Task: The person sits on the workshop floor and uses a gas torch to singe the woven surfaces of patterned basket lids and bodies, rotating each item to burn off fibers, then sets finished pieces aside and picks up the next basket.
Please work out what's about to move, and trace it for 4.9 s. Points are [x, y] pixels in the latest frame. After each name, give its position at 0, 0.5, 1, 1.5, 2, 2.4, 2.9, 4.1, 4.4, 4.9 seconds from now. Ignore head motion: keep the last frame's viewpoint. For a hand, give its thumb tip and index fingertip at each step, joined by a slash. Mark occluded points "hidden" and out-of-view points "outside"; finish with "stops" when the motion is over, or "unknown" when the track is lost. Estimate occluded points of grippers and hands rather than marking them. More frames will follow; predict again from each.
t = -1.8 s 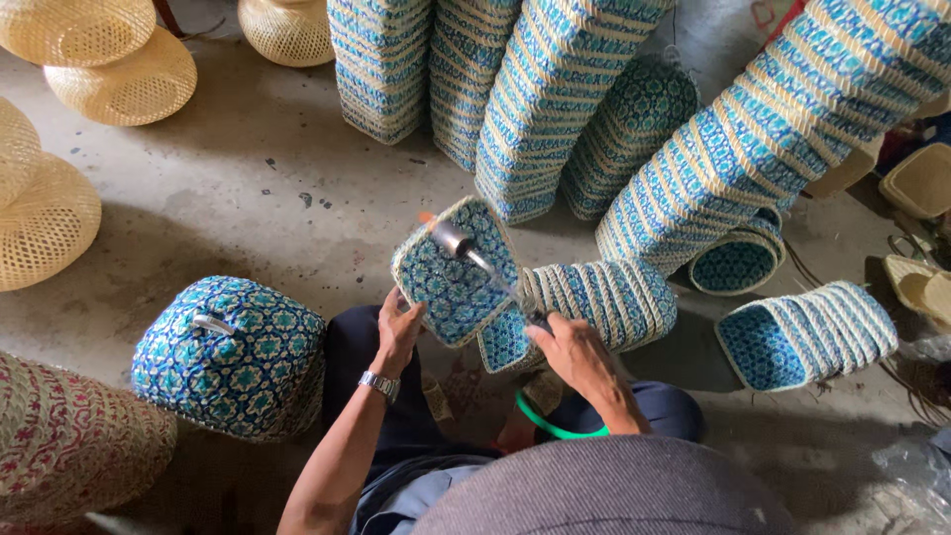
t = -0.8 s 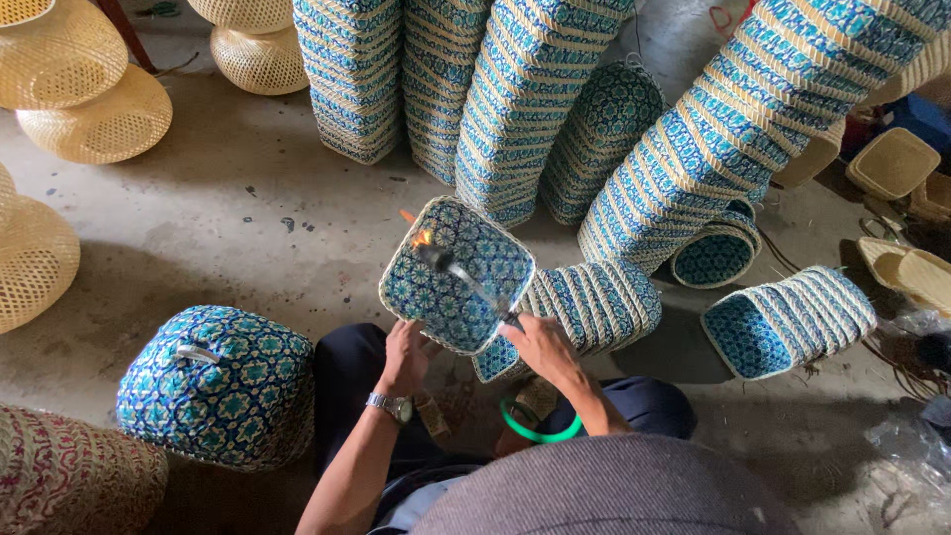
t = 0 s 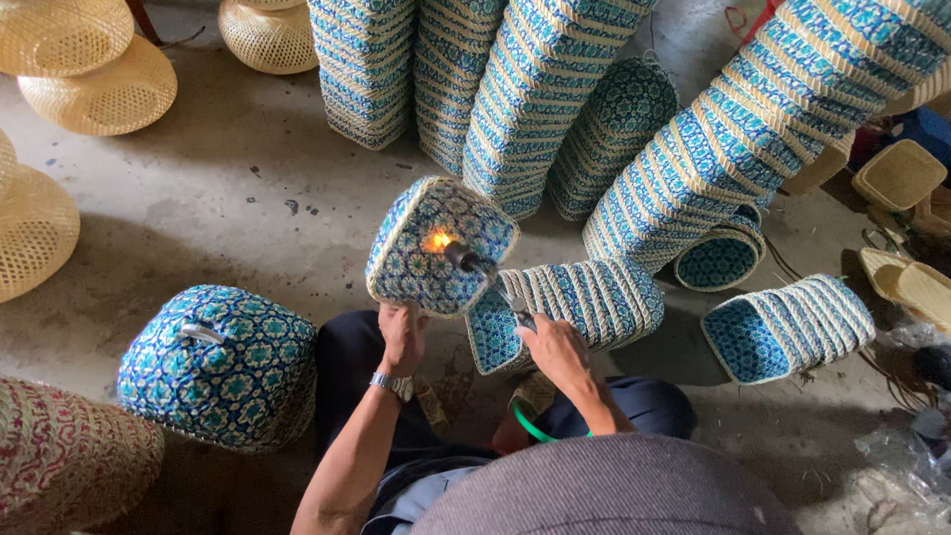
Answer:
blue patterned woven basket lid: [440, 247] [417, 244] [398, 242] [388, 240] [391, 241] [408, 239] [418, 239] [469, 251] [468, 259] [440, 229]
gas torch with green hose: [499, 291] [493, 313] [492, 314] [510, 307] [525, 277] [535, 269] [549, 273] [500, 299] [529, 276] [544, 291]
left hand: [412, 294]/[405, 281] [394, 292]/[383, 286] [389, 297]/[377, 293] [385, 293]/[378, 287] [380, 289]/[382, 287] [385, 292]/[384, 283] [388, 284]/[390, 271] [425, 277]/[432, 278] [420, 277]/[425, 279] [393, 248]/[392, 242]
right hand: [518, 329]/[536, 330] [518, 346]/[538, 348] [521, 350]/[543, 349] [541, 351]/[562, 357] [548, 318]/[570, 324] [560, 313]/[580, 327] [568, 312]/[586, 318] [522, 333]/[537, 336] [551, 319]/[566, 337] [563, 340]/[577, 358]

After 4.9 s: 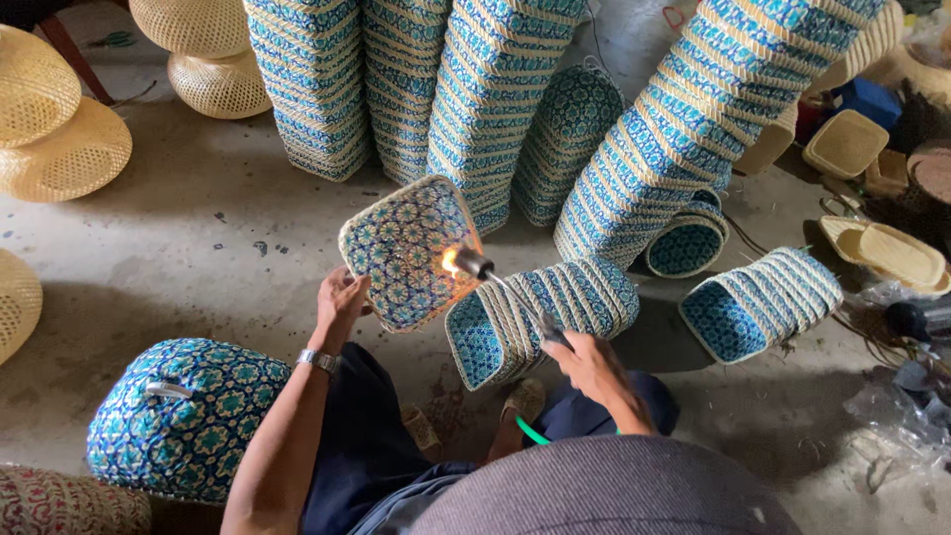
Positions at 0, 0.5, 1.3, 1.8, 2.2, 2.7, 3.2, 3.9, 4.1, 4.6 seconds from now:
blue patterned woven basket lid: [412, 253] [443, 267] [387, 255] [365, 245] [371, 248] [379, 263] [394, 279] [372, 274] [365, 268] [363, 256]
gas torch with green hose: [520, 300] [477, 284] [541, 306] [523, 307] [512, 308] [491, 295] [524, 263] [540, 258] [541, 257] [546, 272]
left hand: [367, 278]/[366, 272] [392, 287]/[395, 278] [329, 222]/[331, 202] [373, 225]/[366, 192] [386, 266]/[366, 233] [371, 289]/[369, 270] [345, 275]/[348, 278] [292, 277]/[296, 297] [286, 277]/[293, 295] [306, 292]/[327, 272]
right hand: [545, 345]/[562, 361] [505, 330]/[521, 336] [576, 355]/[585, 374] [549, 349]/[563, 372] [543, 351]/[558, 370] [531, 333]/[542, 347] [571, 293]/[589, 312] [589, 293]/[609, 315] [592, 294]/[607, 315] [587, 310]/[604, 334]

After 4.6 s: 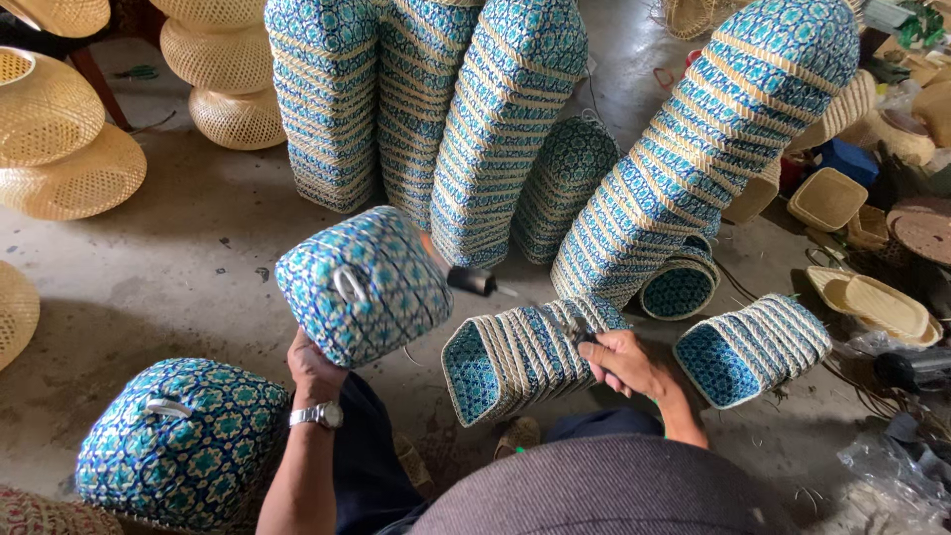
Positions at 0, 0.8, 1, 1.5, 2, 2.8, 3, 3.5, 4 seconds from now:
blue patterned woven basket lid: [364, 287] [351, 272] [357, 274] [359, 282] [376, 291] [361, 285] [364, 282] [361, 264] [365, 275]
gas torch with green hose: [544, 309] [529, 313] [529, 299] [517, 312] [492, 299] [501, 338] [497, 342] [538, 324] [536, 330]
left hand: [305, 319]/[327, 300] [276, 290]/[294, 296] [284, 289]/[297, 290] [296, 295]/[309, 299] [333, 306]/[344, 308] [322, 322]/[335, 303] [320, 322]/[335, 307] [303, 290]/[324, 276] [295, 268]/[309, 266]
right hand: [583, 348]/[600, 373] [569, 352]/[584, 374] [568, 339]/[581, 363] [551, 351]/[562, 369] [525, 339]/[544, 354] [532, 374]/[555, 395] [535, 376]/[552, 395] [574, 361]/[585, 385] [573, 357]/[591, 381]

